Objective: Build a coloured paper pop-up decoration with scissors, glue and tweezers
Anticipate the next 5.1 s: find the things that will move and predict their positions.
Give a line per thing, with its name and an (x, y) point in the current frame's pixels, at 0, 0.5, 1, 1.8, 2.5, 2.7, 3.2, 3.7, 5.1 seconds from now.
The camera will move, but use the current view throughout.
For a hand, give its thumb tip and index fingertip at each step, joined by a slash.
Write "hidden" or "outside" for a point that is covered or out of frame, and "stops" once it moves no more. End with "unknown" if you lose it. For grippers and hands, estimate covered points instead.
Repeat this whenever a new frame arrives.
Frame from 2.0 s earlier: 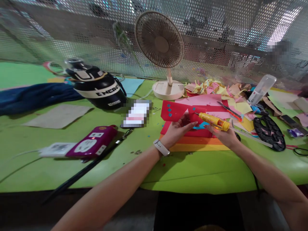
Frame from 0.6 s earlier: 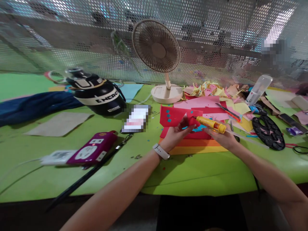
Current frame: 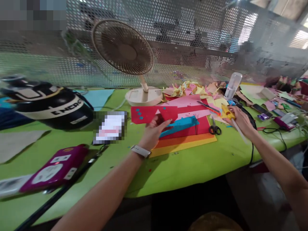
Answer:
yellow hot glue gun: (228, 114) (239, 121) (242, 123) stops
metal tweezers: (196, 124) (196, 124) hidden hidden (196, 111) (196, 112) stops
left hand: (173, 120)/(169, 115) (171, 119)/(168, 114) (169, 118)/(166, 114) (168, 117)/(164, 115) (166, 117)/(161, 116) (164, 117)/(159, 118) (163, 117)/(156, 117) (163, 117)/(158, 117) (165, 117)/(160, 117)
right hand: (225, 118)/(228, 109) (238, 121)/(238, 115) (197, 125)/(194, 127) unknown

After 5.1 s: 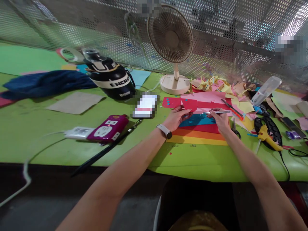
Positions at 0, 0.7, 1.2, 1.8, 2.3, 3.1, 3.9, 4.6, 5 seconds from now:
red paper cutout with blue diamonds: (179, 103) (179, 104) (182, 103) (189, 108) stops
left hand: (191, 110)/(186, 108) (191, 110)/(187, 108) (194, 112)/(189, 109) (201, 119)/(199, 114) stops
right hand: (209, 110)/(213, 110) (209, 110)/(213, 111) (215, 107)/(219, 107) (214, 108)/(219, 108) (213, 108)/(219, 109) (212, 110)/(218, 110) (215, 107)/(220, 108) stops

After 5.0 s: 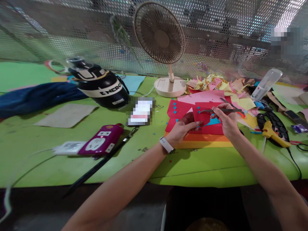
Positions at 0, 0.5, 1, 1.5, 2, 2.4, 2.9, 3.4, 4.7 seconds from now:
red paper cutout with blue diamonds: (188, 109) (188, 109) (188, 109) (188, 109) (189, 109) (185, 108) (196, 115) (197, 115) (188, 107)
metal tweezers: (222, 110) (222, 110) (222, 110) (222, 110) (223, 110) (220, 114) hidden hidden (221, 123)
small blue paper diamond: (199, 112) (200, 113) (200, 113) (199, 113) (201, 114) (197, 109) (206, 120) hidden (198, 109)
left hand: (201, 122)/(200, 115) (202, 123)/(201, 116) (202, 123)/(201, 116) (201, 123)/(200, 115) (202, 124)/(201, 116) (199, 119)/(197, 113) (207, 131)/(206, 124) (206, 132)/(205, 123) (199, 119)/(196, 112)
right hand: (214, 107)/(219, 108) (214, 108)/(220, 108) (215, 107)/(220, 108) (215, 107)/(220, 108) (217, 106)/(221, 106) (218, 115)/(215, 115) (212, 114)/(211, 114) (204, 121)/(207, 121) (270, 135)/(268, 127)

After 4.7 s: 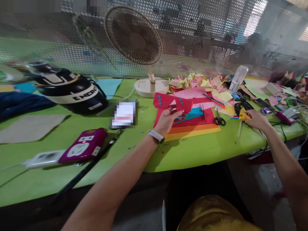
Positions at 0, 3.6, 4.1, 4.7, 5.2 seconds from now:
yellow hot glue gun: (244, 116) hidden hidden (197, 112) (205, 106)

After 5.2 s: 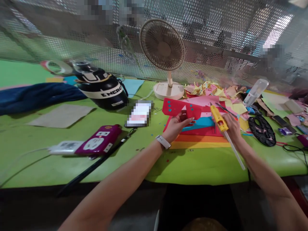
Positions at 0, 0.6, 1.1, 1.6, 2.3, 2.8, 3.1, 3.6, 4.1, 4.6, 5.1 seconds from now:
yellow hot glue gun: (218, 119) (262, 135) stops
red paper cutout with blue diamonds: (181, 108) (175, 106) (175, 107) (176, 107) (176, 108) (176, 109) stops
metal tweezers: hidden (215, 124) (216, 125) (228, 122) (221, 115) (212, 117) (211, 118) (211, 118) (210, 117) (210, 117) (217, 116)
small blue paper diamond: (192, 108) (185, 105) (185, 106) (185, 107) (186, 108) (186, 108) (186, 108) (186, 108) (186, 108) (187, 108) (189, 108)
left hand: (194, 119)/(191, 115) (188, 114)/(184, 110) (188, 114)/(184, 111) (189, 115)/(184, 112) (189, 115)/(185, 112) (188, 115)/(186, 113) (189, 116)/(186, 112) (189, 115)/(186, 113) (189, 115)/(186, 113) (189, 115)/(186, 113) (191, 116)/(187, 113)
right hand: (218, 122)/(218, 121) (261, 140)/(264, 132) (224, 127)/(216, 125) (227, 114)/(226, 113) (209, 113)/(211, 115) (202, 114)/(205, 115) (202, 115)/(205, 116) (201, 115)/(205, 116) (201, 115)/(205, 116) (200, 115)/(205, 116) (209, 110)/(213, 111)

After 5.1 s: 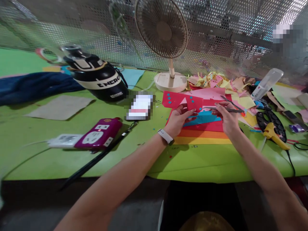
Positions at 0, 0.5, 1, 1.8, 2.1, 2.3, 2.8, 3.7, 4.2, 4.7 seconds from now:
red paper cutout with blue diamonds: (182, 101) (187, 103) (189, 104) (189, 104) (189, 104) (189, 104) (189, 104) (189, 103) (186, 103) (183, 102)
metal tweezers: (225, 110) (223, 111) (223, 111) (224, 111) (223, 113) (223, 113) (223, 112) (213, 127) (145, 105) (188, 109)
small blue paper diamond: (193, 101) (198, 105) (199, 106) (200, 106) (200, 106) (200, 106) (200, 106) (199, 106) hidden hidden
left hand: (196, 110)/(191, 107) (200, 114)/(197, 110) stops
right hand: (216, 104)/(219, 105) (215, 104)/(219, 105) (215, 104)/(219, 106) (216, 104)/(221, 105) (215, 105)/(220, 106) (213, 106)/(219, 106) (215, 105)/(220, 106) (199, 118)/(194, 115) (137, 117)/(137, 102) (166, 105)/(161, 87)

